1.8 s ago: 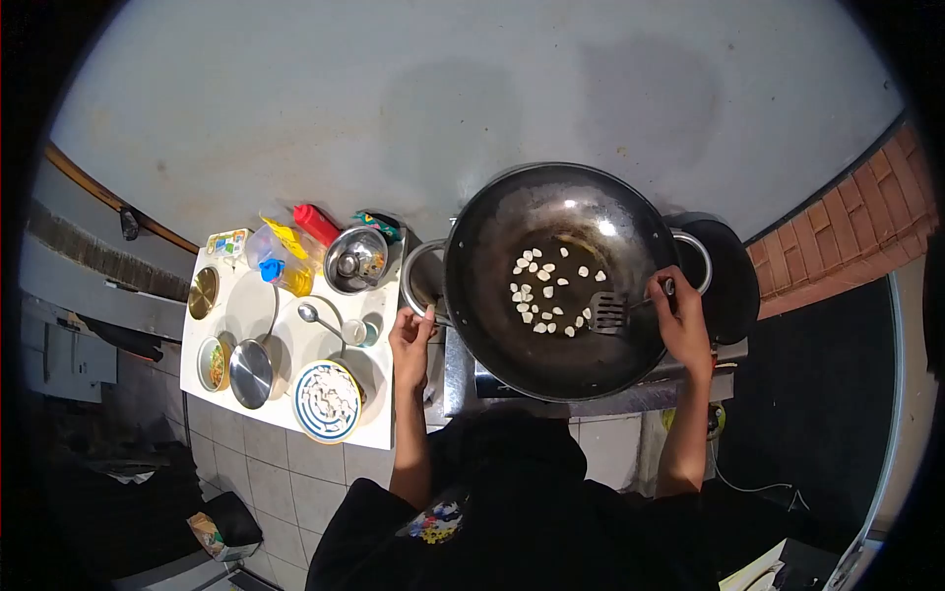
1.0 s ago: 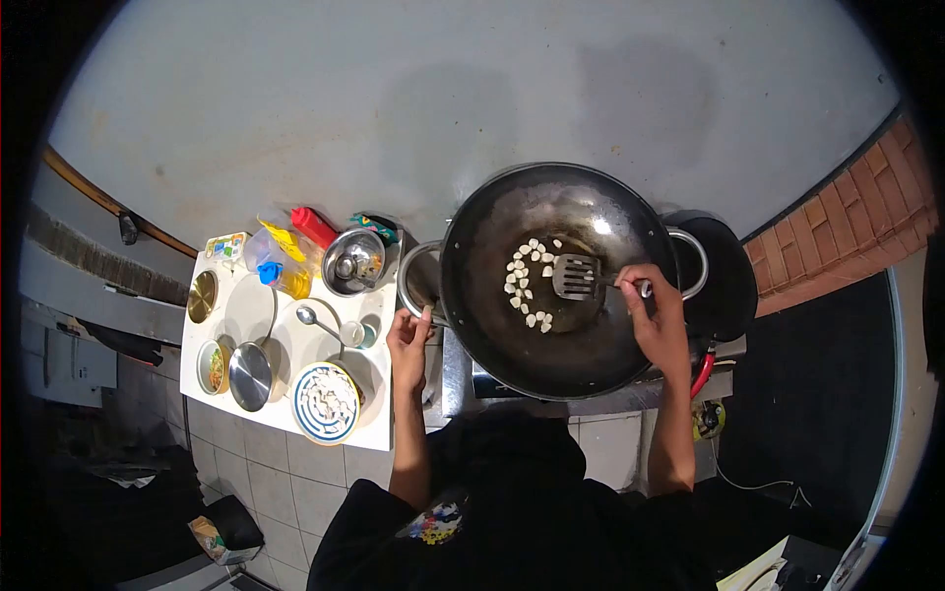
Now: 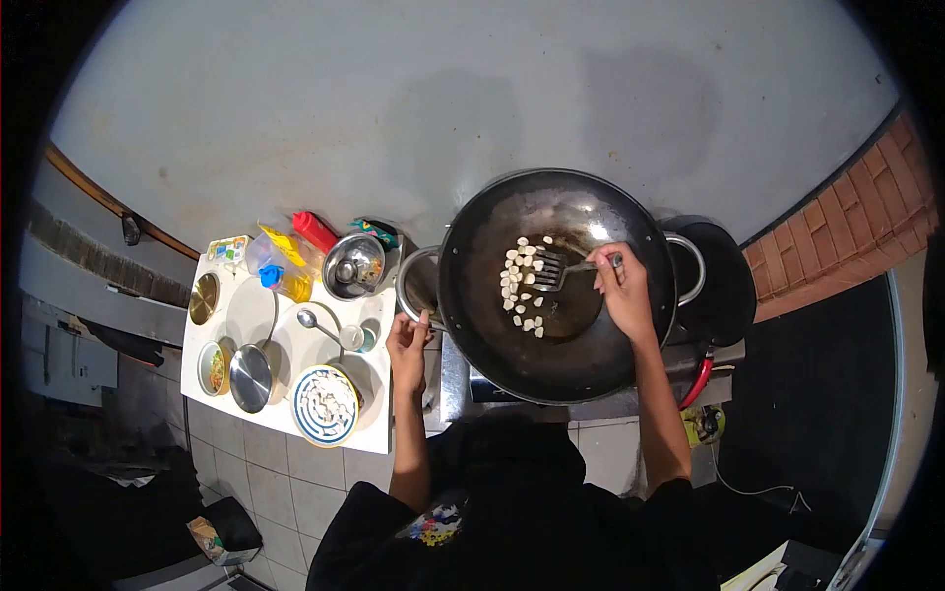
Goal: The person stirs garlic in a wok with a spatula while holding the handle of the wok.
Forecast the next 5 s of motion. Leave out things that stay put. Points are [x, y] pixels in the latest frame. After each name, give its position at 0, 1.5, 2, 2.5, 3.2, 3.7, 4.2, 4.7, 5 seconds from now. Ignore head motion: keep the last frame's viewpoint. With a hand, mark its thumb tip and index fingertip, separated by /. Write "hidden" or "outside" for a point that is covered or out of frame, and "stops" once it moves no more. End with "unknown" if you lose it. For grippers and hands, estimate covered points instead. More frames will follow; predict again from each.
slotted metal spatula: [569, 269] [569, 296] [630, 315] [561, 305] [566, 311] [550, 300] [578, 276] [631, 296] [594, 290]
garlic slices: [521, 282] [532, 303] [532, 302] [518, 298] [526, 292] [521, 278] [526, 278] stops
right hand: [598, 253]/[594, 255] [598, 321]/[597, 313] [660, 289]/[660, 286] [591, 304]/[590, 300] [582, 333]/[579, 320] [564, 312]/[557, 292] [602, 292]/[605, 289] [666, 279]/[664, 282] [627, 268]/[624, 272]

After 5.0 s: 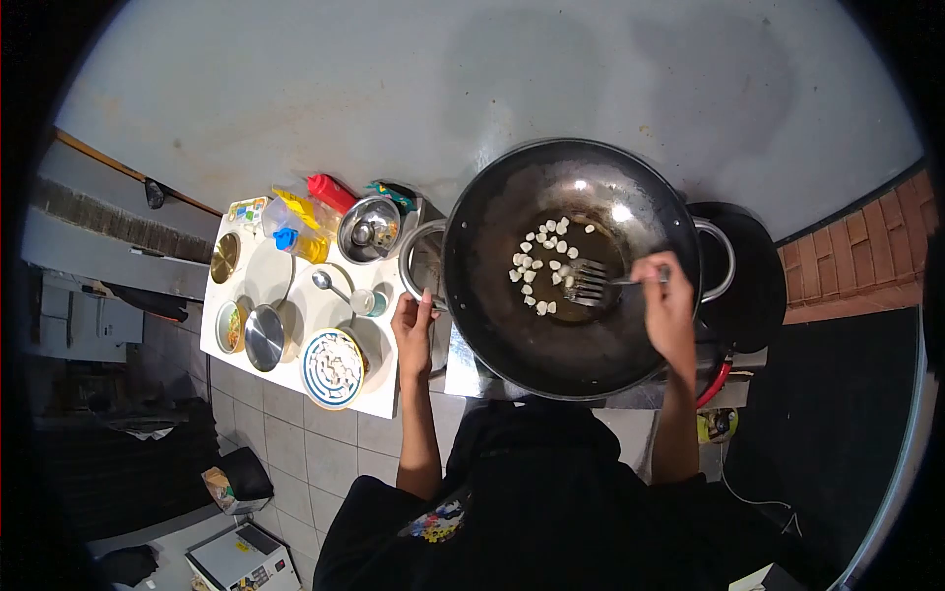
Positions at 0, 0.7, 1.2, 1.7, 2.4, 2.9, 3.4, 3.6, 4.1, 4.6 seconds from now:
slotted metal spatula: [608, 282] [590, 287] [603, 292] [615, 303] [624, 300] [604, 299] [642, 306] [632, 297] [628, 271] [615, 269]
right hand: [648, 263]/[644, 267] [639, 270]/[638, 271] [655, 279]/[652, 281] [657, 290]/[655, 294] [672, 294]/[670, 297] [657, 294]/[655, 297] [680, 292]/[679, 296] [680, 280]/[677, 282] [660, 273]/[658, 270] [661, 260]/[656, 261]

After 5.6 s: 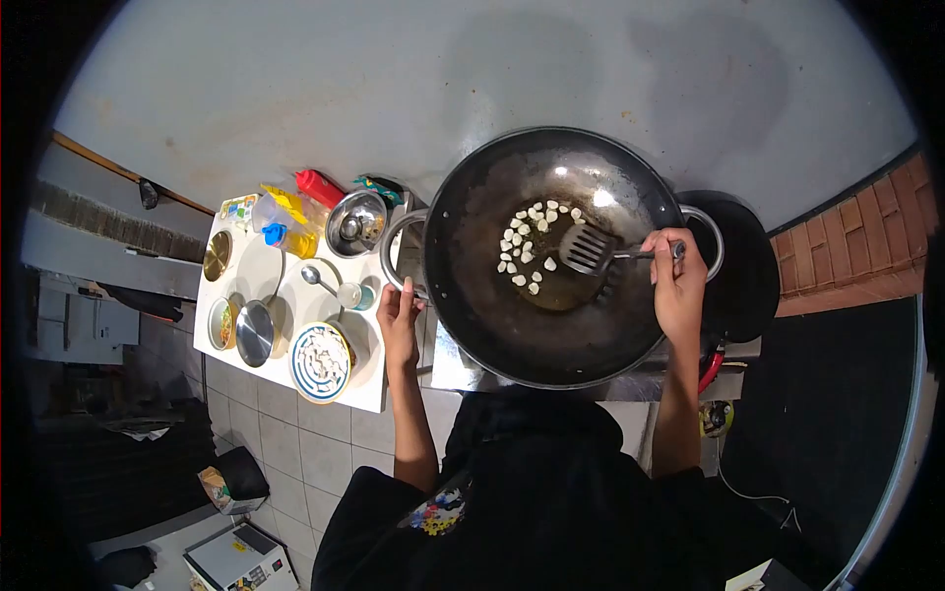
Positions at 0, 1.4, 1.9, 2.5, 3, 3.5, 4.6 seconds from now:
slotted metal spatula: [611, 253] [633, 247] [565, 238] [569, 200] [564, 251] [570, 266] [557, 280]
garlic slices: [529, 244] [523, 258] [521, 260] [522, 265] [524, 290] [535, 287] [536, 279]
right hand: [661, 235]/[656, 241] [666, 201]/[661, 210] [610, 206]/[605, 212] [607, 169]/[600, 172] [591, 229]/[588, 230] [607, 235]/[603, 240] [588, 248]/[589, 252]

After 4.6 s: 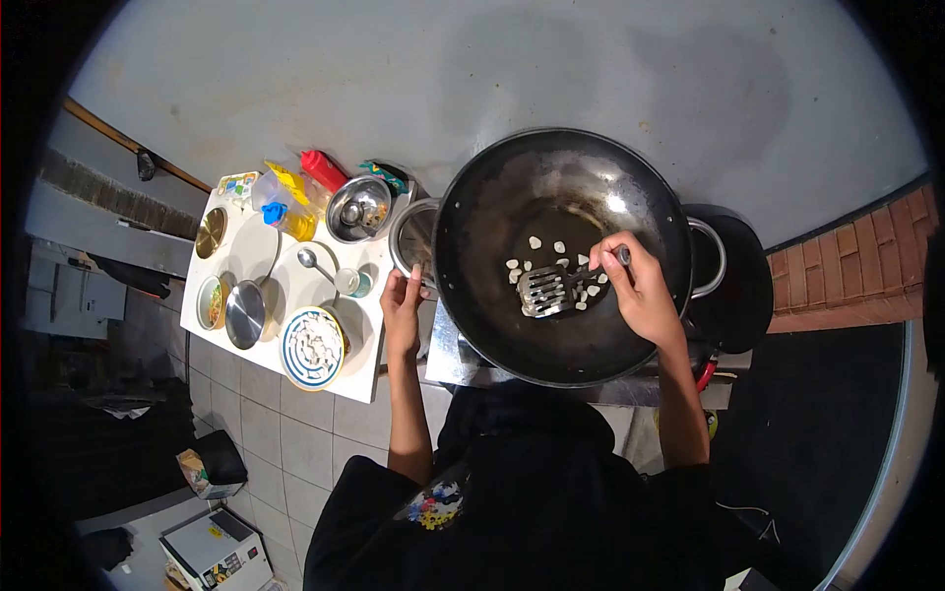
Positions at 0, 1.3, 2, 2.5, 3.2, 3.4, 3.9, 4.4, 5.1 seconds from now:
slotted metal spatula: [571, 279] [604, 268] [600, 275] [586, 257] [583, 263] [587, 253] [572, 248] [568, 242] [574, 248]
right hand: [605, 251]/[605, 254] [651, 242]/[648, 246] [638, 244]/[637, 250] [639, 232]/[633, 238] [631, 229]/[628, 237] [632, 218]/[628, 227] [616, 210]/[613, 220] [610, 213]/[607, 220] [609, 221]/[607, 225]

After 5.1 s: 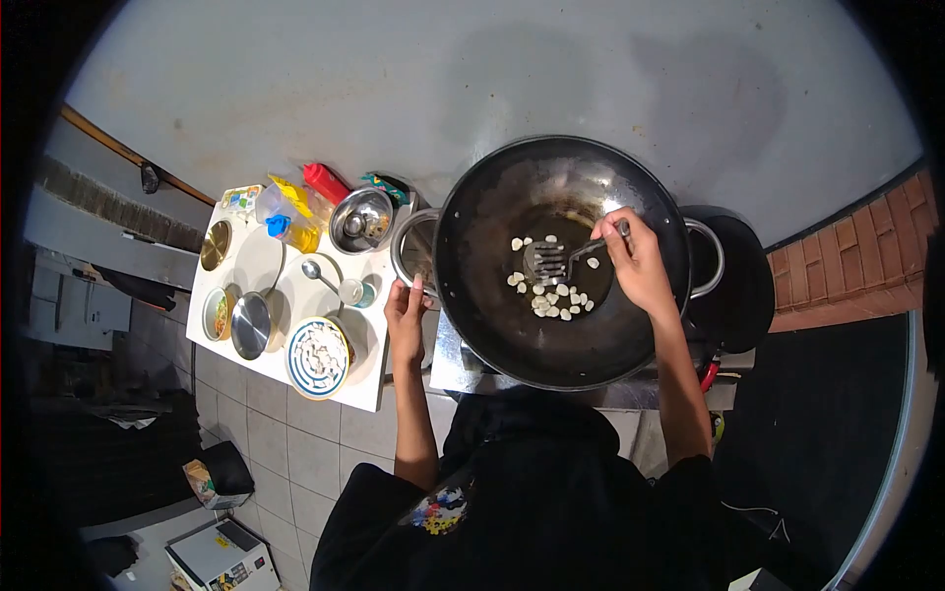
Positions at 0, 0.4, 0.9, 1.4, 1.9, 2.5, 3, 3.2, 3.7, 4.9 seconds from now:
slotted metal spatula: [571, 253] [577, 234] [573, 251] [613, 234] [564, 245] [614, 246] [611, 257] [619, 264] [633, 260] [607, 280]
right hand: [605, 224]/[604, 228] [610, 212]/[608, 216] [612, 220]/[610, 227] [661, 200]/[655, 205] [617, 208]/[611, 216] [673, 221]/[664, 225] [671, 234]/[664, 238] [677, 239]/[670, 243] [691, 240]/[683, 245] [666, 258]/[660, 265]

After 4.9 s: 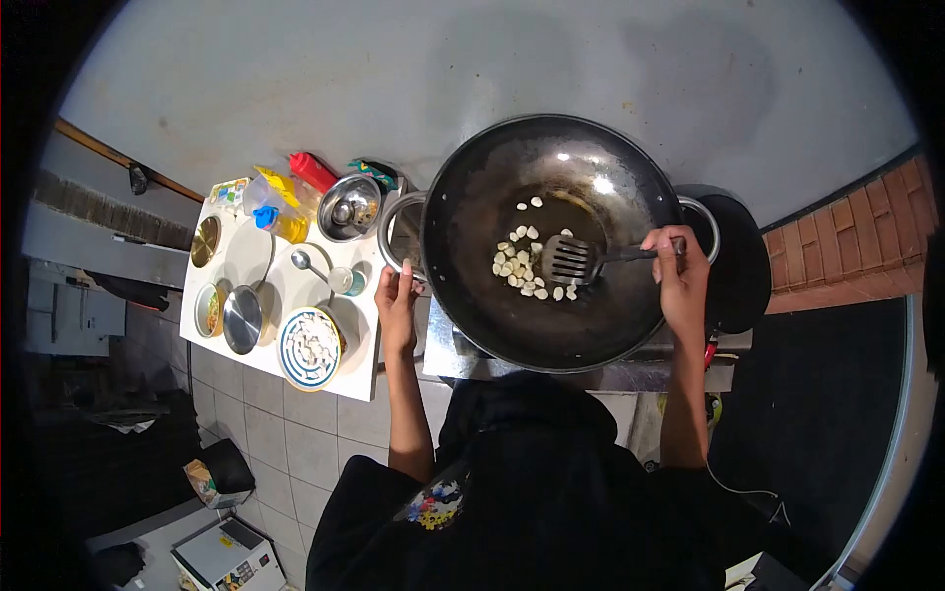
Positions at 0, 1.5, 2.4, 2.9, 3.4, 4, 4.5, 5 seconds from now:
slotted metal spatula: [600, 257] [594, 251] [583, 244] [611, 238] [628, 232] [553, 229] [576, 255] [577, 258]
garlic slices: [524, 263] [520, 247] [524, 242] [525, 240] [524, 238] [510, 245] [520, 245] [522, 240]
right hand: [661, 234]/[654, 241] [638, 229]/[634, 231] [592, 248]/[587, 234] [635, 224]/[634, 225] [664, 194]/[660, 209] [581, 225]/[577, 227] [614, 236]/[610, 244] [616, 224]/[609, 237]

